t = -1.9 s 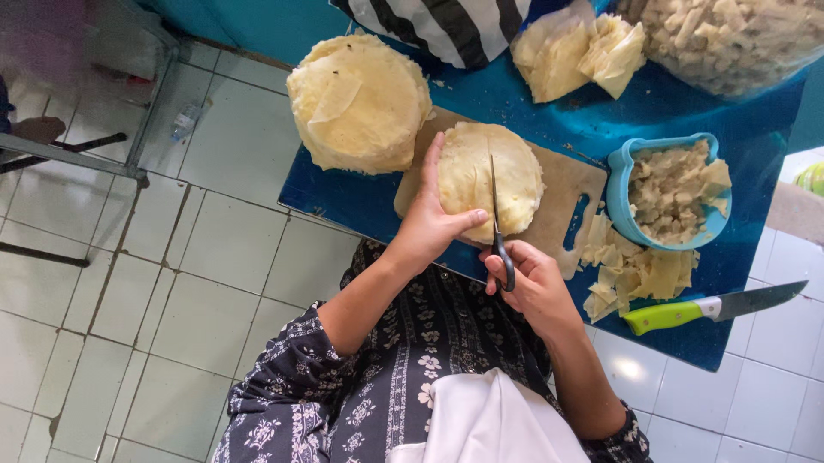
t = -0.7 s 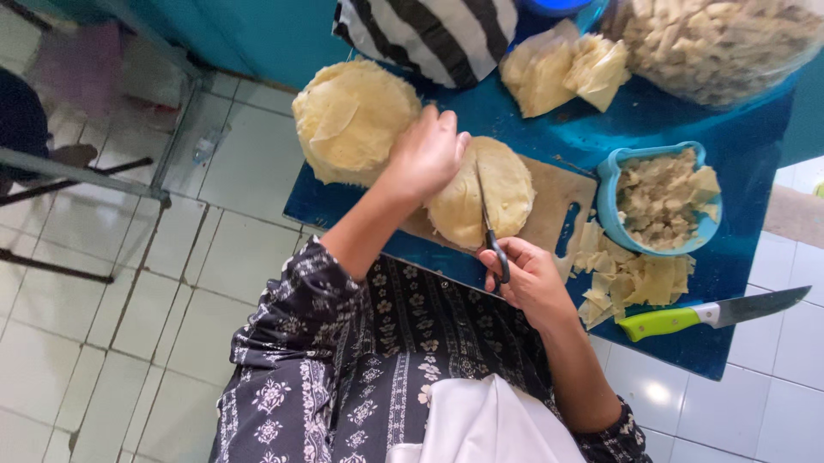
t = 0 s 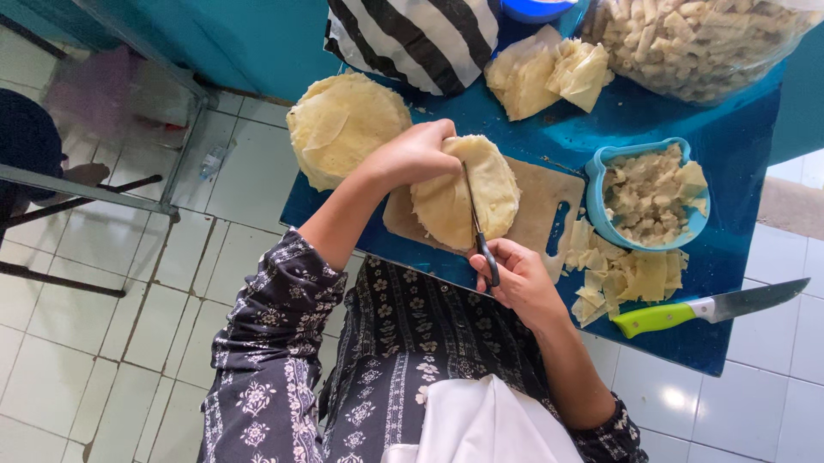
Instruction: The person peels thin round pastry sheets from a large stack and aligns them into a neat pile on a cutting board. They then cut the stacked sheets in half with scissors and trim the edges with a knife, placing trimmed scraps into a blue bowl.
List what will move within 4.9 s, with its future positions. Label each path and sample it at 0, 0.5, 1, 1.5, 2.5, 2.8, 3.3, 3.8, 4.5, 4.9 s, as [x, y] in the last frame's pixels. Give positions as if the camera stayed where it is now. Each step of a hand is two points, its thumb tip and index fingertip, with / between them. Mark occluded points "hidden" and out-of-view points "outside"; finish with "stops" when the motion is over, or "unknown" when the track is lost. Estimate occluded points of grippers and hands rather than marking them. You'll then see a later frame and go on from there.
left hand: [454, 168]/[448, 151] [459, 168]/[454, 151] [449, 227]/[422, 191] [448, 242]/[458, 220] [429, 211]/[440, 200] [408, 224]/[406, 207] [432, 157]/[443, 166] [445, 179]/[438, 158] [454, 174]/[452, 158] [458, 175]/[449, 153]

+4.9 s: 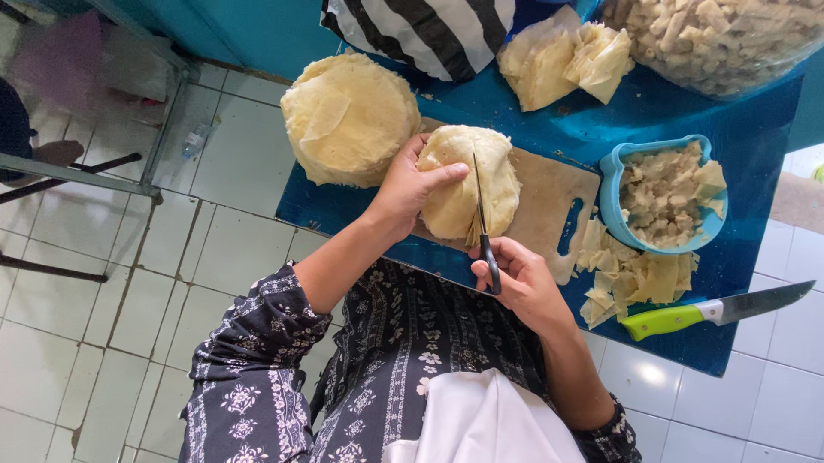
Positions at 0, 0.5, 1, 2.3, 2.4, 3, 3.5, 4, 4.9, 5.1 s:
black-handled scissors: [484, 235] [494, 256] [479, 232] [483, 233] [482, 234] [481, 233] [484, 232] [487, 233] [490, 206] [488, 208]
stack of thin pastry sheets: [467, 181] [466, 181] [464, 182] [463, 185] [462, 186] [462, 186] [464, 188] [460, 188] [455, 198] [449, 203]
left hand: [463, 167]/[454, 142] [461, 166]/[454, 144] [459, 167]/[454, 148] [465, 166]/[465, 147] [466, 166]/[465, 146] [466, 168]/[468, 140] [465, 175]/[472, 167] [467, 154]/[473, 159] [473, 172]/[483, 170] [472, 171]/[479, 175]
right hand: [476, 263]/[471, 256] [494, 284]/[482, 279] [474, 258]/[465, 252] [478, 263]/[471, 255] [476, 264]/[470, 255] [477, 264]/[469, 255] [475, 264]/[472, 252] [476, 266]/[478, 251] [480, 239]/[482, 226] [479, 242]/[482, 231]

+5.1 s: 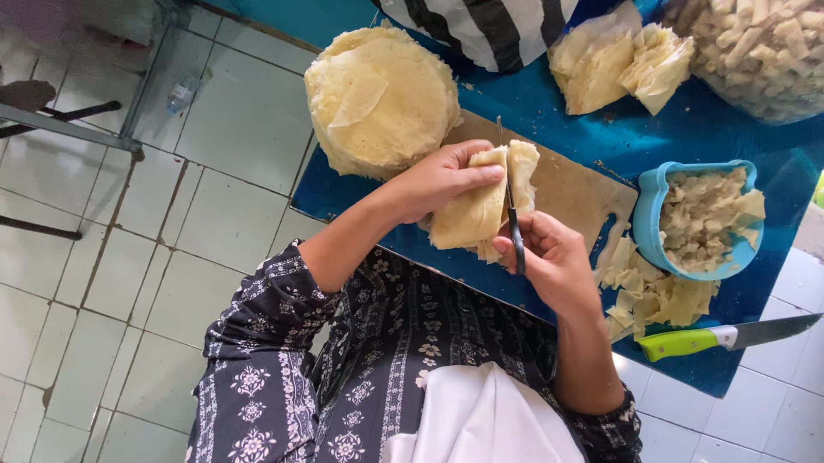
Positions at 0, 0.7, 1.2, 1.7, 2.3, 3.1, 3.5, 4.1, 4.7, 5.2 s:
black-handled scissors: [511, 210] [616, 165] [695, 224] [544, 345] [508, 297] [509, 297] [511, 293] [509, 292] [538, 318] [625, 373]
stack of thin pastry sheets: [471, 201] [518, 220] [609, 219] [572, 239] [562, 258] [554, 263] [545, 267] [544, 270] [527, 259] [575, 270]
left hand: [502, 170]/[506, 174] [512, 188]/[511, 136] [547, 211]/[541, 174] [526, 228]/[528, 181] [519, 247]/[526, 201] [527, 255]/[532, 209] [518, 262]/[523, 178] [517, 270]/[523, 176] [510, 250]/[522, 179] [548, 269]/[567, 225]
right hand: [499, 244]/[501, 232] [528, 208]/[563, 176] [610, 224]/[645, 205] [539, 387]/[525, 355] [492, 341]/[489, 321] [486, 333]/[491, 321] [487, 324]/[494, 312] [485, 320]/[491, 311] [523, 363]/[517, 337] [607, 418]/[588, 375]

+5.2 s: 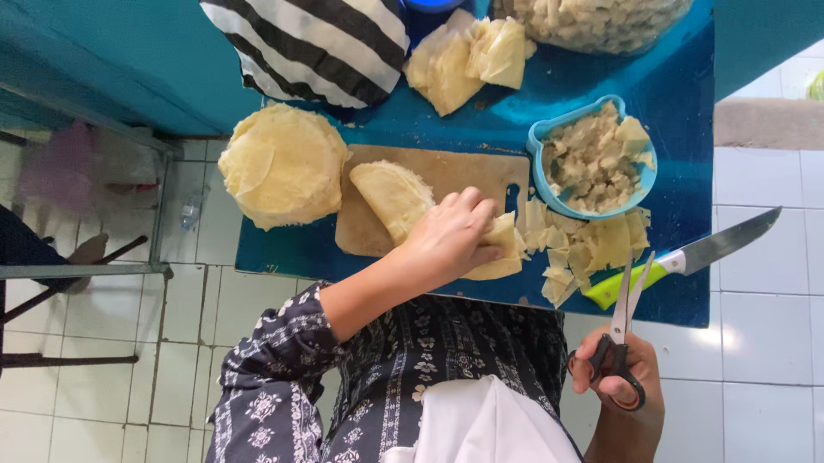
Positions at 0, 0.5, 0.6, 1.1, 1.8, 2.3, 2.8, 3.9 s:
black-handled scissors: [618, 334] [623, 307] [626, 307] [633, 316] [616, 312] [462, 326] [431, 307] [424, 310]
stack of thin pastry sheets: [492, 246] [494, 199] [482, 128] [448, 52] stops
half-round stack of pastry sheets: [393, 198] [393, 198] [393, 198] [393, 198] [403, 216] [410, 212] [401, 254] [392, 275]
left hand: [497, 254]/[497, 209] [503, 212]/[489, 186] [491, 133]/[479, 112] [428, 89]/[415, 70] [400, 198]/[416, 172] [408, 196]/[411, 173] [392, 257]/[386, 244] [401, 272]/[408, 265]
right hand: [610, 386]/[587, 348] [613, 349]/[592, 322] [616, 350]/[594, 322] [624, 360]/[600, 333] [610, 358]/[587, 330] [472, 376]/[454, 350] [418, 351]/[424, 332] [410, 353]/[430, 333]

